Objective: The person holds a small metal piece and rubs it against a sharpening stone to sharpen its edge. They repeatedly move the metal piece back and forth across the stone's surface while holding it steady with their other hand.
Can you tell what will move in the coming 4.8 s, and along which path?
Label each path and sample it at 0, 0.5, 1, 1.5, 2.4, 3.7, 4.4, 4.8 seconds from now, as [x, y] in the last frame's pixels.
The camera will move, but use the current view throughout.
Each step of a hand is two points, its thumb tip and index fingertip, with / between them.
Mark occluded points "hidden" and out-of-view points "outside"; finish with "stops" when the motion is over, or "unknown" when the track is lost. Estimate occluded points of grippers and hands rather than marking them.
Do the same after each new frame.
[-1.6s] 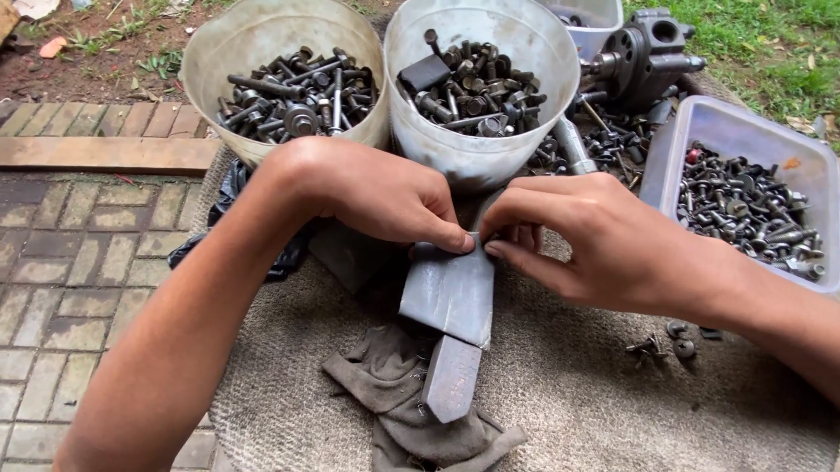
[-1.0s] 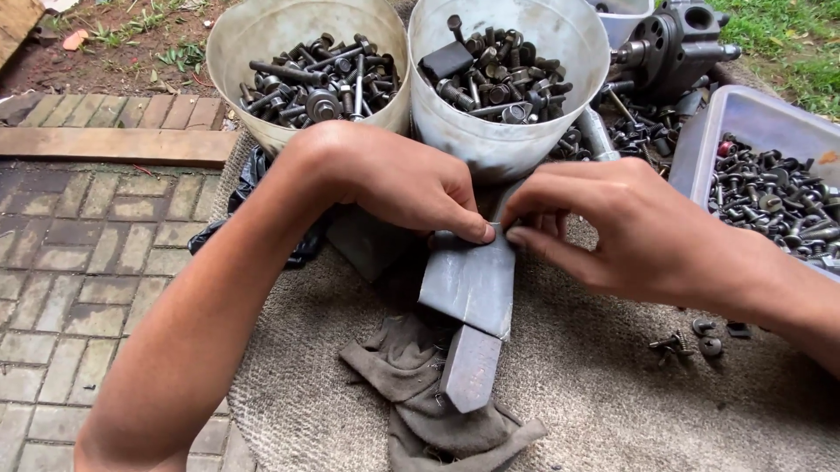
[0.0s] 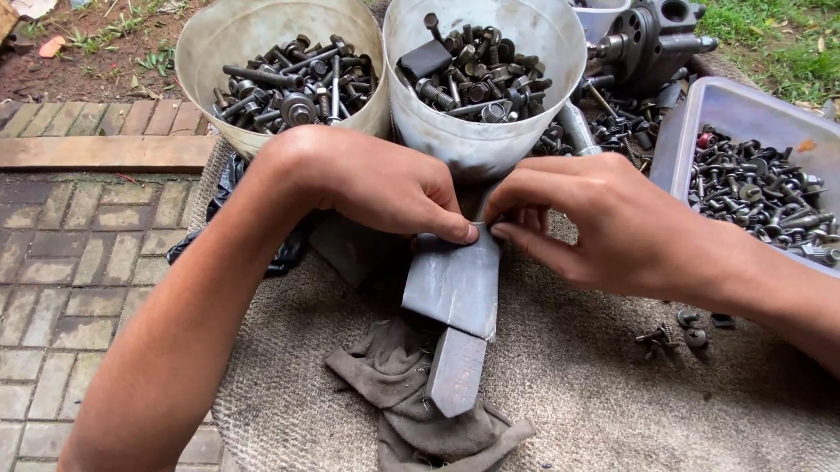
right hand: [497, 237]/[485, 217] [499, 248]/[482, 229] [493, 248]/[486, 232] [489, 255]/[488, 241] [499, 241]/[480, 214] [493, 232]/[481, 217] [495, 237]/[476, 216] [498, 227]/[482, 215]

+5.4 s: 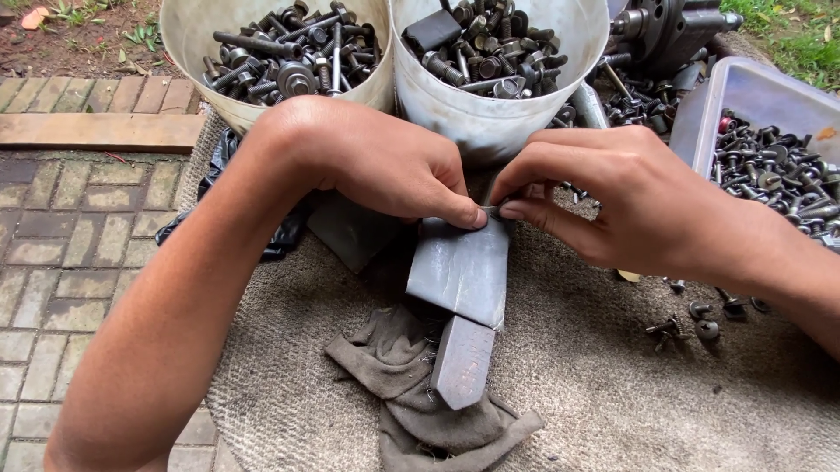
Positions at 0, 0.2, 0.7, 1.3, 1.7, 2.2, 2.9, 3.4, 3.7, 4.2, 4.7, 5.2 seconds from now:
right hand: [507, 211]/[495, 195] [505, 218]/[496, 199] [507, 215]/[498, 197] [509, 237]/[496, 217] [509, 231]/[499, 213] [506, 225]/[500, 206] [507, 218]/[498, 200] [507, 232]/[494, 216] [509, 243]/[495, 224] [507, 233]/[494, 214] [512, 226]/[499, 209] [510, 220]/[501, 198]

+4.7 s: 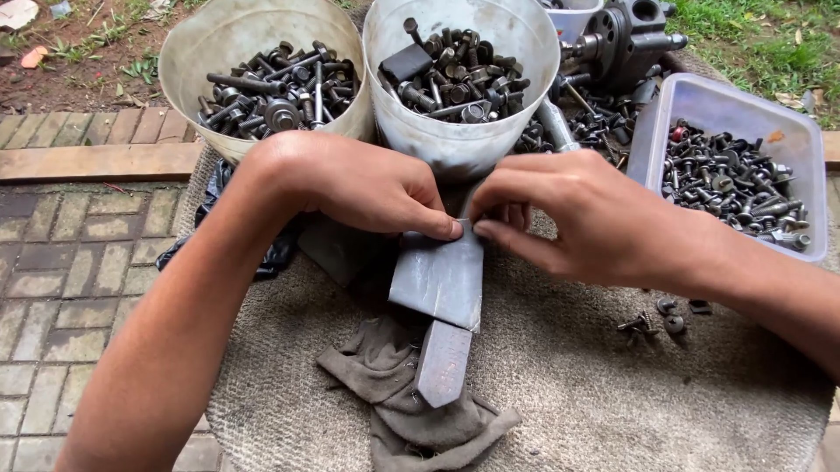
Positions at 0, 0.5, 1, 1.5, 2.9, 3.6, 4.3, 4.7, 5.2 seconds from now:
right hand: [483, 236]/[471, 221] [480, 230]/[471, 211] [481, 233]/[466, 213] [483, 234]/[467, 218] [480, 247]/[465, 226] [483, 227]/[469, 211] [483, 247]/[466, 232] [488, 225]/[471, 210] [483, 220]/[469, 203]

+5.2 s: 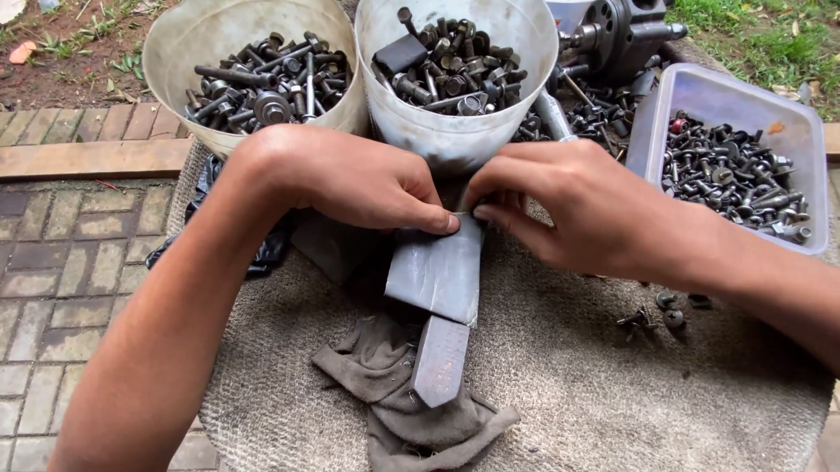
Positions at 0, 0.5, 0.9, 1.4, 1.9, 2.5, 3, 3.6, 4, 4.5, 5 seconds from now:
small dark metal piece: [470, 214] [468, 236] [474, 212] [472, 216] [470, 228] [470, 234] [470, 239] [470, 251] [470, 241] [468, 279] [465, 306]
left hand: [459, 231]/[395, 223] [459, 228]/[392, 225] [459, 230]/[394, 222] [461, 230]/[395, 222] [457, 229]/[395, 225] [459, 230]/[394, 222] [459, 228]/[394, 233] [457, 227]/[401, 244] [462, 229]/[394, 232] [459, 228]/[399, 243] [459, 231]/[395, 232]
right hand: [481, 215]/[467, 198] [478, 245]/[463, 229] [484, 219]/[469, 202] [484, 222]/[470, 206] [477, 240]/[467, 221] [477, 222]/[476, 213] [470, 252]/[468, 235] [470, 263]/[468, 246] [471, 251]/[469, 230] [467, 293]/[468, 278] [470, 312]/[467, 296]

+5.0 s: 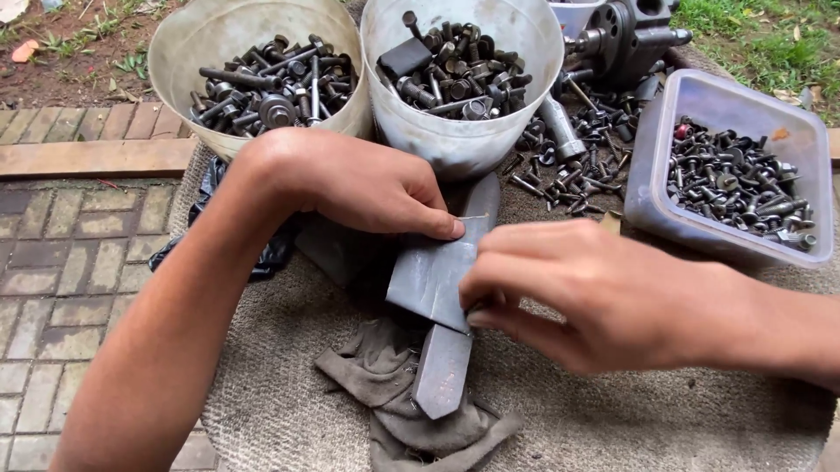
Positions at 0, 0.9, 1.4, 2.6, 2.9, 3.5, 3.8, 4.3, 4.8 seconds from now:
small dark metal piece: [470, 312] [476, 220] [467, 308] [465, 323] [466, 262] [463, 307] [472, 238] [473, 252] [474, 216]
left hand: [463, 235]/[398, 236] [466, 234]/[399, 229] [465, 237]/[404, 251] [465, 234]/[398, 235] [457, 231]/[420, 253] [469, 227]/[400, 243] [466, 229]/[397, 232] [466, 229]/[397, 235] [465, 230]/[399, 228]
right hand: [475, 318]/[472, 302] [482, 228]/[476, 210] [471, 316]/[472, 303] [473, 328]/[464, 316] [472, 272]/[466, 262] [470, 307]/[470, 295] [480, 249]/[468, 232] [482, 264]/[472, 250] [485, 226]/[476, 207]

